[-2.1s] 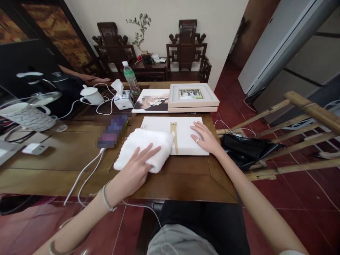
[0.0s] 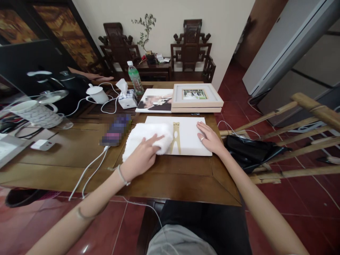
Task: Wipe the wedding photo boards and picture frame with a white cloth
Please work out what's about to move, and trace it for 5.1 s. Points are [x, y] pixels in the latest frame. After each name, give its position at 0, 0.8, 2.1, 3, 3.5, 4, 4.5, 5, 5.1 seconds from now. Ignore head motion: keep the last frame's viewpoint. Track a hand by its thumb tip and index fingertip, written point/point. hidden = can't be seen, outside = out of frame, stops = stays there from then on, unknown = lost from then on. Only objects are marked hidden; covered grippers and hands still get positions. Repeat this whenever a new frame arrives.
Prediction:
folded white cloth: [149, 140] [172, 119] [172, 160] [176, 156] [183, 132] [171, 141] [202, 117] [178, 142] [172, 147]
left hand: [150, 153]/[158, 154] [175, 126]/[179, 129] [184, 184]/[186, 179] [194, 174]/[194, 169] [194, 145]/[197, 144] [183, 152]/[186, 152] [210, 116]/[208, 121] unknown

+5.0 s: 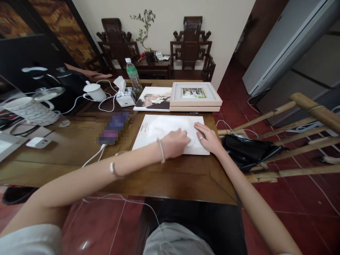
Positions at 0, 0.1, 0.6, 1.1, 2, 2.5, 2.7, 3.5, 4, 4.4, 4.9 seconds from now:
folded white cloth: [175, 141] [170, 146] [172, 120] [171, 150] [146, 138] [147, 124] [147, 121] [147, 123] [144, 142] [149, 124] [144, 146]

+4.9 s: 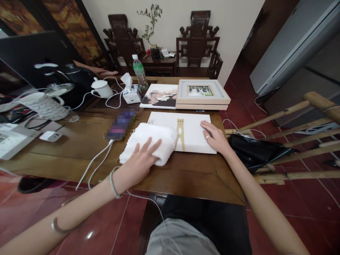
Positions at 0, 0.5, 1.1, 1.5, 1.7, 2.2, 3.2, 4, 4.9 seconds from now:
folded white cloth: [150, 143] [158, 115] [151, 141] [159, 114] [159, 116] [159, 133] [170, 132] [180, 134] [177, 134]
left hand: [143, 160]/[153, 163] [154, 122]/[161, 125] [146, 157]/[156, 159] [158, 121]/[164, 123] [156, 124]/[162, 126] [156, 147]/[165, 146] [172, 143]/[180, 145] [186, 147]/[193, 147] [185, 147]/[189, 146]

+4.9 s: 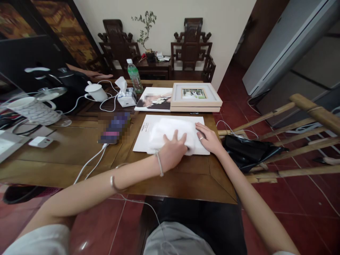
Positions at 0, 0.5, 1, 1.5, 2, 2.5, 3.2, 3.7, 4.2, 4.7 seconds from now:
folded white cloth: [172, 136] [183, 137] [169, 131] [197, 115] [175, 132] [173, 124] [172, 148] [167, 117] [149, 133] [149, 121]
left hand: [179, 149]/[184, 148] [191, 153]/[195, 152] [171, 138]/[175, 142] [202, 114]/[203, 116] [184, 140]/[183, 142] [179, 132]/[181, 133] [182, 166]/[185, 163] [168, 118]/[171, 122] [145, 143]/[151, 148] [146, 134]/[155, 135]

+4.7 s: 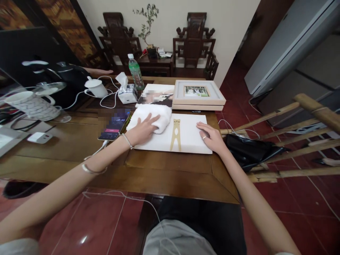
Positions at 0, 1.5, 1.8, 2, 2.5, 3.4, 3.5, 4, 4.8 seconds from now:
folded white cloth: [150, 118] [145, 143] [151, 117] [150, 118] [147, 141] [167, 142] [169, 132] [172, 123] [176, 119]
left hand: [147, 132]/[156, 133] [140, 160]/[151, 163] [151, 127]/[159, 127] [150, 130]/[159, 131] [145, 157]/[155, 159] [176, 159]/[181, 156] [175, 146]/[182, 145] [179, 136]/[184, 135] [185, 128]/[190, 129]

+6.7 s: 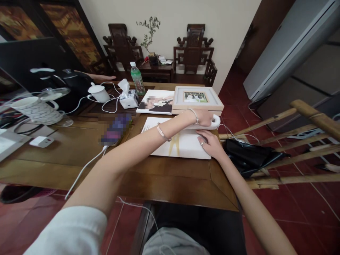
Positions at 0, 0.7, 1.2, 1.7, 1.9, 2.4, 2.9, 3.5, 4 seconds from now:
folded white cloth: [200, 122] [172, 147] [176, 125] [173, 136] [175, 122] [170, 148] [171, 123] [150, 132] [150, 126]
left hand: [206, 122]/[207, 125] [181, 162]/[182, 164] [181, 136]/[189, 138] [177, 148]/[184, 149] [179, 130]/[185, 132] [178, 166]/[181, 166] [173, 131]/[178, 134] [147, 142]/[155, 146] [148, 138]/[157, 138]

